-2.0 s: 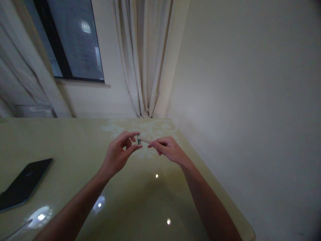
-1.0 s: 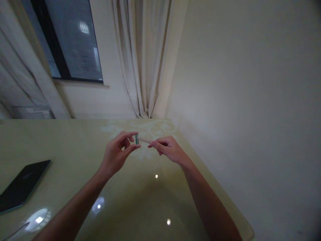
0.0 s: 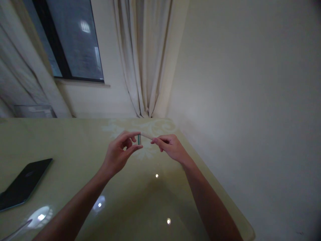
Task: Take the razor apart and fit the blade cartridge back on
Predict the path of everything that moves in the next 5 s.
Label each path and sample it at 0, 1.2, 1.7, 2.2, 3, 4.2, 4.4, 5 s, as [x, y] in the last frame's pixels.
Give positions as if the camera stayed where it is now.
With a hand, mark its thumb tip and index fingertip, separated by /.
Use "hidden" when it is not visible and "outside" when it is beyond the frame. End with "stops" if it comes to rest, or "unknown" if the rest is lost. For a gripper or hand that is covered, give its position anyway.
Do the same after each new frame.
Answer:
slim beige brush: [149, 137] [150, 138] [146, 141] [147, 139] [148, 141] [146, 143] [147, 141] [146, 141]

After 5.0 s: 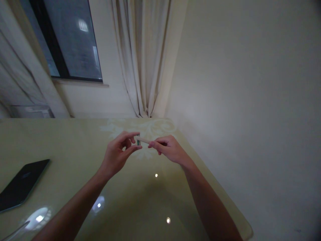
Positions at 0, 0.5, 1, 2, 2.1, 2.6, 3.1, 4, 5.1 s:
green razor blade cartridge: [138, 141] [139, 138] [156, 155] [168, 156] [168, 155] [169, 157] stops
slim beige brush: [145, 141] [145, 145] [177, 145] [179, 153] [179, 153] [179, 153] [180, 153] stops
left hand: [140, 144]/[139, 134] [141, 144]/[140, 134] [157, 159]/[157, 150] [169, 159]/[167, 152] [170, 159]/[167, 152] [170, 160]/[168, 153] [172, 159]/[169, 153] [171, 160]/[169, 153] [134, 169]/[125, 180]
right hand: [151, 141]/[150, 148] [150, 144]/[151, 153] [178, 145]/[175, 148] [180, 155]/[178, 155] [180, 155]/[179, 155] [179, 153]/[179, 154] [181, 155]/[180, 154] [178, 154]/[177, 154] [185, 153]/[187, 159]

